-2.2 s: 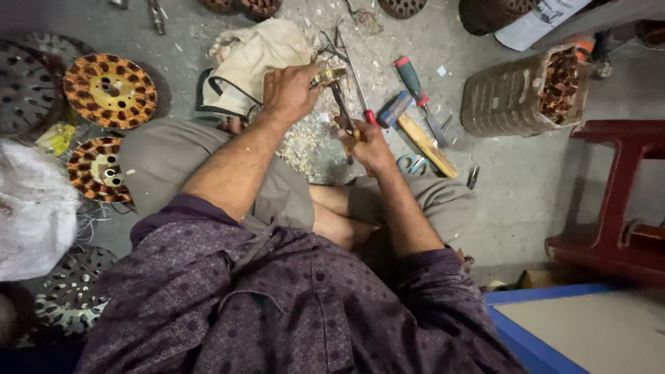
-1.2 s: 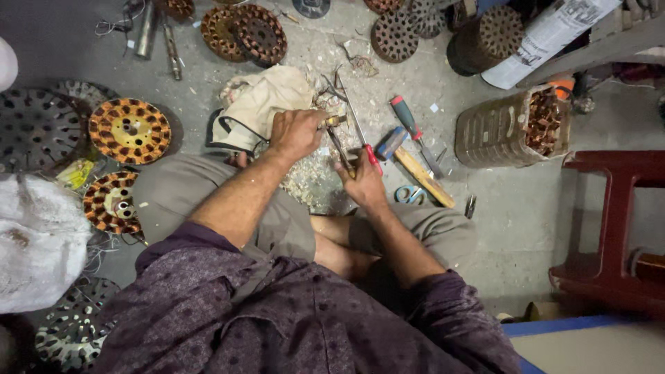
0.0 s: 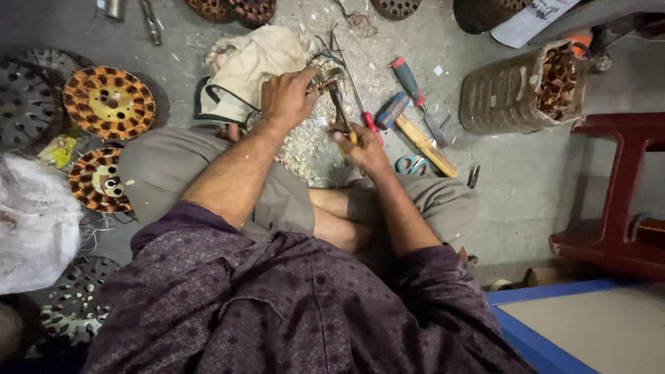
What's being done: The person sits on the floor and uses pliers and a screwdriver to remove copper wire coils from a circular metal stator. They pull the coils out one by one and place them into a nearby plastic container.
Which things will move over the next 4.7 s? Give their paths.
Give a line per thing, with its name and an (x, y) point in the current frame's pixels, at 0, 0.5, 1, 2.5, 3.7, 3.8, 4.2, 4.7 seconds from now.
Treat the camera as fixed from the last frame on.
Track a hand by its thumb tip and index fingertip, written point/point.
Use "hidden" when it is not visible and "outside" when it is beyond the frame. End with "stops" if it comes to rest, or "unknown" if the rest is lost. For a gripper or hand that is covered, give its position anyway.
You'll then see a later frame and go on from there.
round metal stator with inner copper coils: (320, 82) (334, 46) (341, 39) (357, 30) (361, 30) (364, 25) (367, 35) (353, 38)
yellow-handled pliers: (343, 117) (354, 84) (363, 85) (379, 75) (375, 77) (377, 75) (387, 78) (378, 87)
left hand: (319, 85)/(322, 61) (329, 59)/(336, 34) (334, 52)/(344, 31) (352, 42)/(357, 18) (351, 43)/(361, 22) (356, 41)/(366, 19) (364, 48)/(365, 26) (349, 47)/(352, 23)
right hand: (327, 122)/(329, 120) (349, 104)/(348, 93) (365, 95)/(368, 77) (372, 93)/(366, 85) (363, 90)/(377, 98) (364, 88)/(379, 93) (376, 85)/(393, 91) (377, 104)/(374, 99)

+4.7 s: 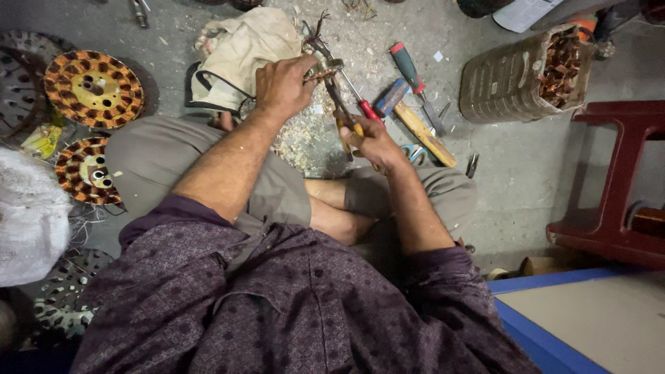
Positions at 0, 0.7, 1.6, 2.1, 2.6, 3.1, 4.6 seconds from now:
yellow-handled pliers: (343, 114) (341, 111) (335, 109) (336, 102) (339, 124) stops
left hand: (314, 82)/(316, 60) (314, 86)/(323, 65) (310, 83)/(320, 62) (313, 79)/(312, 64) (314, 89)/(315, 65) (313, 94)/(323, 73) (315, 93)/(321, 68)
right hand: (341, 132)/(340, 123) (332, 127)/(345, 115) (317, 122)/(338, 124) (324, 108)/(345, 108) (331, 137)/(326, 122) (331, 129)/(335, 120) (334, 139)/(331, 126)

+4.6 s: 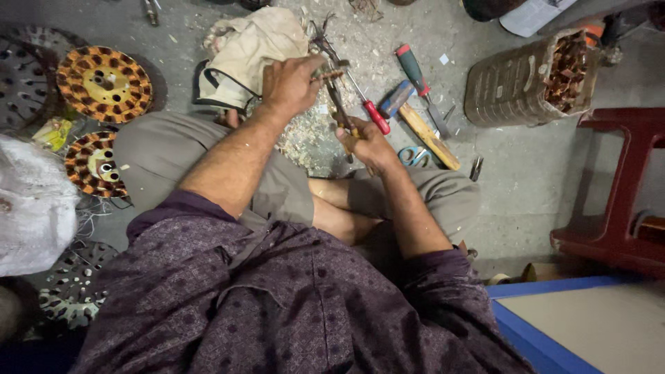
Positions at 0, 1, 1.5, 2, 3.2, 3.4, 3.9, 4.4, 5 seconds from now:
right hand: (335, 132)/(333, 119) (341, 124)/(341, 116) (341, 126)/(340, 116) (340, 123)/(347, 114) (337, 126)/(341, 121) (337, 130)/(336, 114) (342, 128)/(343, 123) (329, 122)/(339, 125) (330, 107)/(348, 108)

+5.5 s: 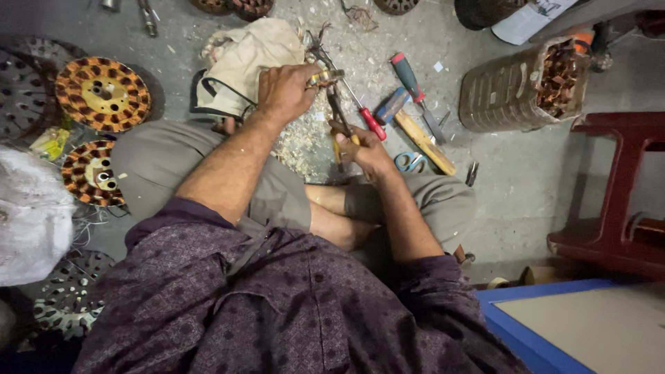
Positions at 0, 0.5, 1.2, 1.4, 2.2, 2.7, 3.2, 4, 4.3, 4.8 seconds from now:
round metal stator with inner copper coils: (319, 79) (321, 82) (324, 85) (324, 85) (323, 82) (320, 82) (303, 48) (265, 10) stops
yellow-handled pliers: (341, 124) (343, 121) (342, 123) (342, 122) (338, 118) (337, 123) (324, 137) (323, 147) stops
left hand: (312, 90)/(320, 69) (315, 94)/(322, 75) (315, 96)/(327, 77) (314, 96)/(327, 79) (314, 91)/(323, 75) (312, 89)/(316, 75) (303, 48)/(294, 39) (261, 15)/(250, 8) (258, 18)/(259, 12) (260, 12)/(263, 5)
right hand: (336, 138)/(330, 127) (338, 138)/(337, 127) (339, 140)/(336, 124) (338, 141)/(340, 126) (327, 128)/(345, 130) (333, 135)/(338, 131) (320, 156)/(327, 144) outside outside outside

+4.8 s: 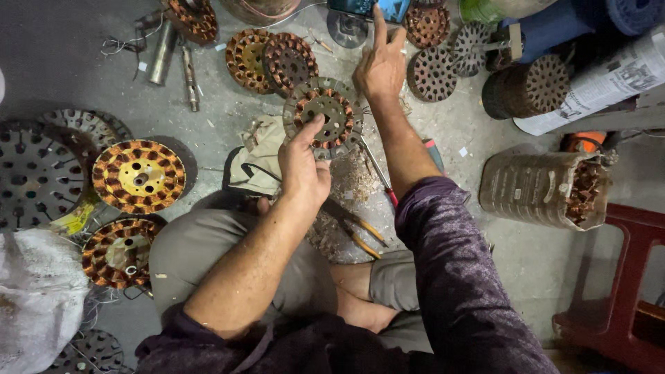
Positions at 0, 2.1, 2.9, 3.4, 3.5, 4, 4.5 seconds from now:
round metal stator with inner copper coils: (323, 117) hidden (359, 162) (366, 173) (371, 175) (379, 184) (388, 204)
teal-handled needle-nose pliers: (503, 279) (503, 279) (487, 281) (517, 273) (498, 264) (410, 263) (414, 278)
right hand: (367, 43)/outside (368, 256)/(375, 244) (483, 283)/(489, 282) (499, 265)/(502, 275) (487, 263)/(481, 272) (424, 275)/(397, 280) (419, 280)/(401, 290)

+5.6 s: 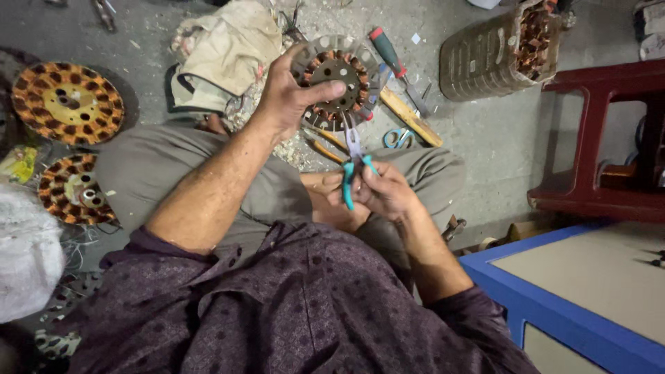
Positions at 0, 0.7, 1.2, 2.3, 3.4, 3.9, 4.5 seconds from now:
round metal stator with inner copper coils: (335, 82) (333, 75) (328, 74) (329, 62) (327, 65) (328, 62) (314, 59)
teal-handled needle-nose pliers: (356, 159) (356, 154) (352, 145) (358, 136) (350, 150) stops
left hand: (339, 90)/(333, 51) (339, 82)/(329, 44) (338, 79)/(326, 44) (334, 68)/(325, 44) (330, 72)/(320, 47) (331, 72)/(325, 46) (321, 66)/(313, 44)
right hand: (372, 171)/(347, 179) (373, 149)/(364, 178) (351, 154)/(352, 172) (358, 141)/(350, 154) (370, 146)/(350, 173) (366, 138)/(357, 178) (362, 151)/(349, 167)

